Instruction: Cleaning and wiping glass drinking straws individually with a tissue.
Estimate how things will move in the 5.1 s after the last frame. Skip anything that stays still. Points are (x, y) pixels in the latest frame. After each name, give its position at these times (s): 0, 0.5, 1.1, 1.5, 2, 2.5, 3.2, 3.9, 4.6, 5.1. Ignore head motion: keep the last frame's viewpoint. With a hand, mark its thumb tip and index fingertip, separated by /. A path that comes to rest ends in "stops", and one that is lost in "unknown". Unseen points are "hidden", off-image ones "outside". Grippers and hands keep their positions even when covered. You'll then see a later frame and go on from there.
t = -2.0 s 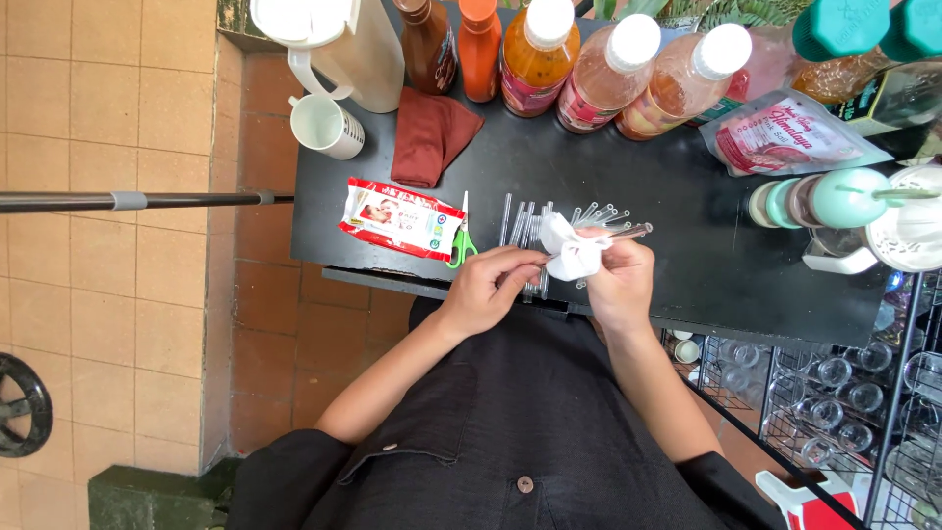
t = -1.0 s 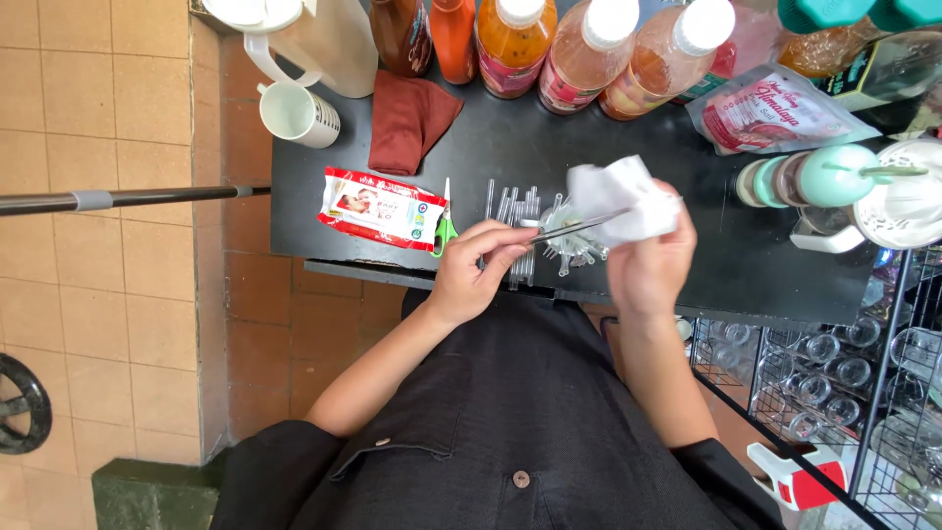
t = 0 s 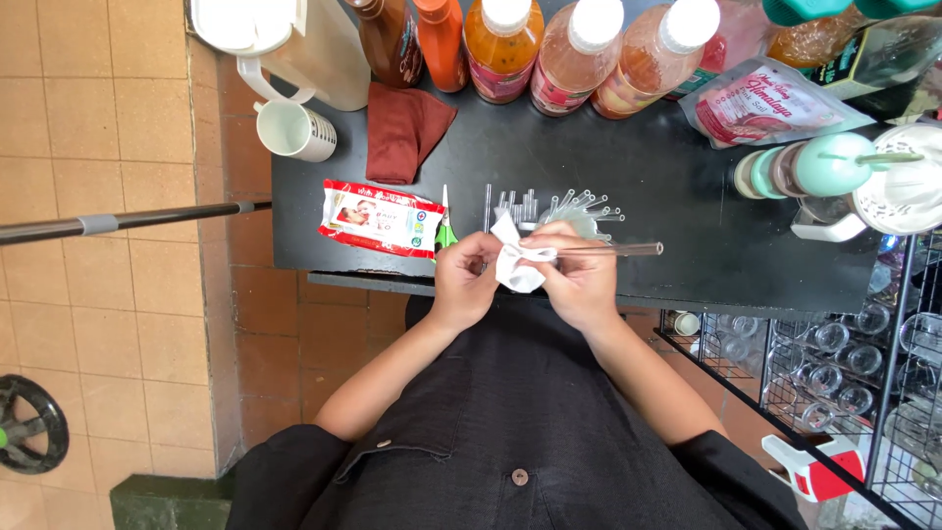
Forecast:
white tissue wipe: (518, 258) (628, 236) (531, 273) (624, 221) (527, 281) (542, 285) (663, 269) (659, 268) (548, 249) (529, 239)
clear glass straw: (581, 250) (582, 245) (601, 270) (581, 236) (506, 235) (452, 220) (469, 203) (463, 186) stops
clear glass straw: hidden hidden hidden hidden hidden hidden hidden hidden (513, 184) (535, 232)
left hand: (509, 259)/(508, 258) (516, 260)/(520, 254) (520, 267)/(519, 268) (522, 268)/(521, 258) (466, 212)/(475, 189) (412, 199)/(408, 192) (465, 260)/(472, 254) (532, 215)/(535, 204) (502, 255)/(488, 254) (489, 280)/(486, 267)
right hand: (530, 259)/(525, 244) (632, 231)/(642, 216) (532, 273)/(537, 259) (625, 218)/(622, 206) (533, 266)/(511, 259) (552, 272)/(533, 268) (687, 263)/(670, 248) (696, 268)/(663, 232) (553, 251)/(583, 194) (529, 229)/(522, 218)

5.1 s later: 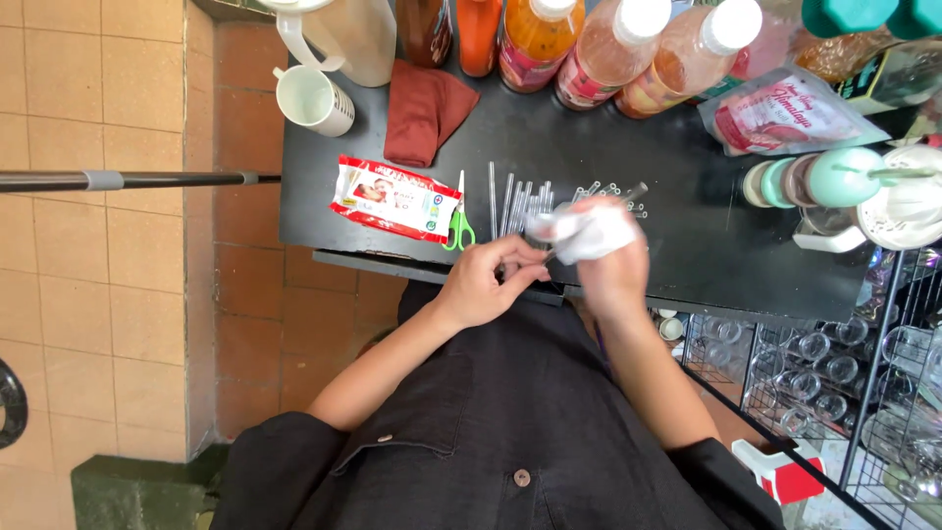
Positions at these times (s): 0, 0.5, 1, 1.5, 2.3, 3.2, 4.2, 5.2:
white tissue wipe: (589, 231) (502, 201) (479, 196) (431, 190) (508, 170) (437, 203) (411, 250) (391, 240)
clear glass straw: (592, 225) (537, 180) (527, 180) (481, 166) (500, 170) (480, 171) (396, 201) (401, 205)
left hand: (540, 270)/(537, 257) (489, 240)/(494, 212) (457, 229)/(461, 225) (414, 207)/(421, 196) (433, 210)/(438, 197) (417, 223)/(419, 212) (372, 183)/(385, 158) (375, 186)/(377, 172)
right hand: (590, 222)/(584, 210) (522, 179)/(496, 172) (498, 181)/(481, 169) (453, 179)/(440, 164) (519, 168)/(510, 146) (453, 194)/(445, 172) (410, 221)/(393, 209) (403, 227)/(401, 231)

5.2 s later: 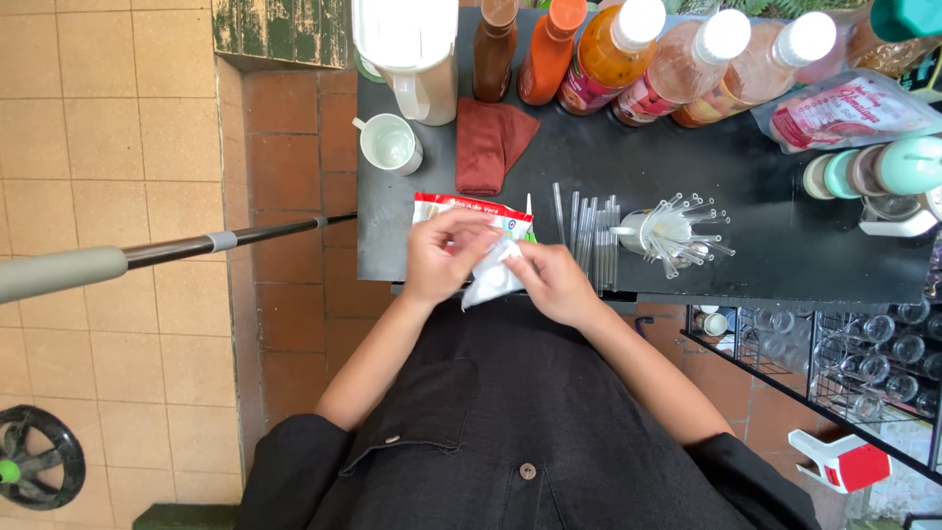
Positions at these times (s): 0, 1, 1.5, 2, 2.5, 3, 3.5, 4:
white tissue wipe: (493, 275) (523, 271) (531, 273) (551, 279) (564, 285) (657, 282) stops
clear glass straw: (497, 243) (528, 240) (546, 251) (541, 236) (536, 228) (571, 218) (572, 201) (560, 215)
left hand: (485, 231)/(485, 218) (530, 239)/(530, 227) (547, 243)/(539, 236) (532, 220)/(530, 212) (518, 201)/(513, 196) (580, 256)/(573, 250) (583, 262)/(584, 251) (543, 248)/(529, 255)
right hand: (505, 263)/(500, 266) (538, 250)/(527, 249) (551, 265)/(534, 251) (565, 271)/(547, 248) (575, 272)/(557, 267) (703, 260)/(658, 257) (699, 254)/(654, 261) (688, 256)/(646, 267)

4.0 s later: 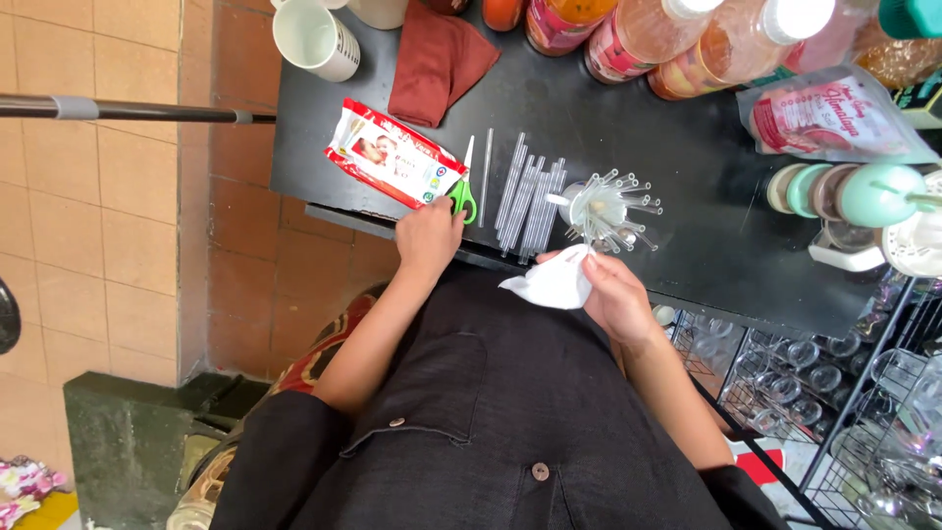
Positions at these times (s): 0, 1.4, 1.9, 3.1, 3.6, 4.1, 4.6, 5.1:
white tissue wipe: (553, 280) (565, 251) (548, 253) (564, 245) (646, 213) (625, 224) (602, 226) (611, 236)
green-handled scissors: (464, 185) (571, 273) (557, 273) (550, 271) (551, 260) (570, 246) (565, 227) (566, 251)
left hand: (462, 211)/(444, 216) (569, 314)/(566, 324) (526, 290)/(551, 324) (520, 278)/(549, 324) (550, 311)/(544, 312) (579, 273)/(547, 266) (571, 266)/(540, 263) (534, 269)/(554, 260)
right hand: (589, 256)/(548, 257) (602, 242)/(562, 233) (575, 267)/(545, 243) (582, 252)/(552, 232) (720, 207)/(671, 166) (628, 218)/(608, 204) (654, 234)/(622, 202) (616, 232)/(595, 216)

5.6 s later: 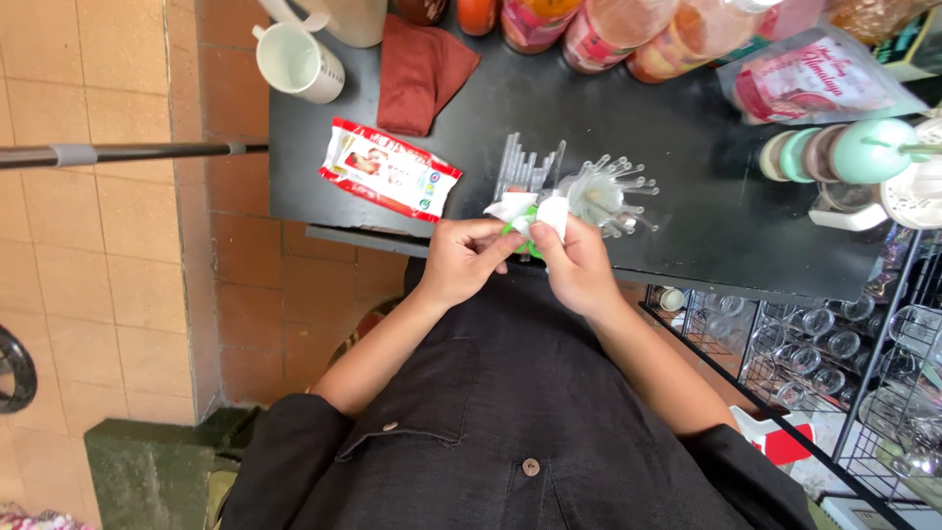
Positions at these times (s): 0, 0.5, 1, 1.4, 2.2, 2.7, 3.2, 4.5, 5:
white tissue wipe: (533, 215) (466, 234) (444, 242) (489, 271) (690, 292) (660, 263) (544, 204) (440, 235) (430, 240)
green-handled scissors: (534, 211) (479, 232) (456, 256) (456, 200) (483, 122) stops
clear glass straw: hidden hidden hidden hidden hidden (607, 176) (534, 167) (442, 187) (434, 199)
left hand: (516, 239)/(522, 239) (432, 203)/(442, 191) (433, 203)/(444, 204) (434, 137)/(448, 150) (637, 180)/(644, 152) (588, 153)/(589, 146) (493, 158)/(509, 158) (423, 179)/(437, 170) (427, 208)/(427, 194)
right hand: (541, 224)/(521, 207) (447, 242)/(449, 234) (426, 251)/(420, 256) (488, 260)/(468, 271) (701, 296)/(668, 251) (677, 275)/(659, 265) (580, 218)/(553, 215) (460, 223)/(438, 210) (446, 232)/(429, 219)

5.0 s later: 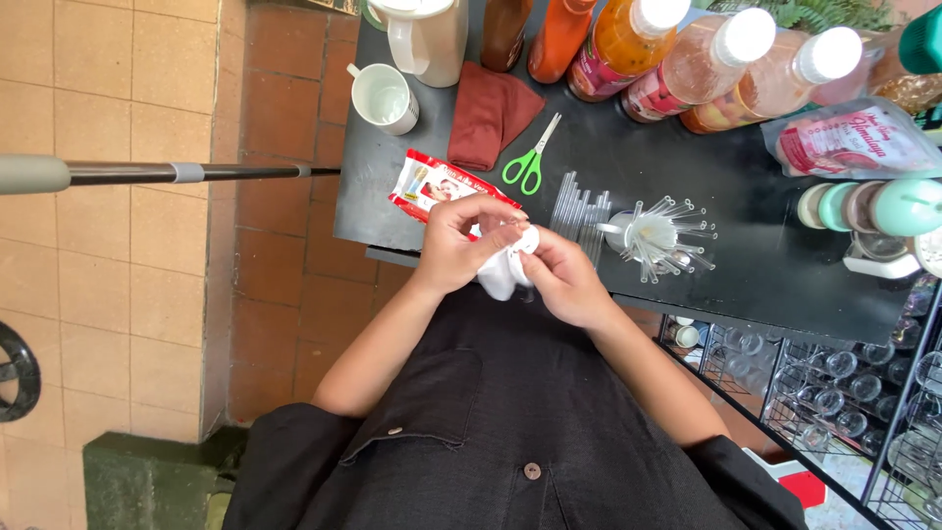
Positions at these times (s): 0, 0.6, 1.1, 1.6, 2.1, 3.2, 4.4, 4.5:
white tissue wipe: (505, 262) (625, 206) (653, 221) (588, 234) (651, 214) (594, 228) (545, 267) (547, 264)
clear glass straw: (518, 225) (585, 245) (607, 248) (620, 223) (597, 240) (574, 239) (527, 221) (530, 224)
left hand: (521, 234)/(519, 221) (553, 275)/(562, 261) (569, 274)/(578, 259) (566, 261)/(573, 248) (559, 262)/(572, 241) (553, 250)/(560, 234) (509, 194)/(512, 181) (504, 188)/(501, 175)
right hand: (521, 255)/(504, 242) (633, 214)/(627, 192) (641, 239)/(645, 209) (586, 250)/(583, 229) (661, 219)/(658, 194) (583, 243)/(581, 224) (554, 277)/(538, 268) (555, 272)/(541, 270)

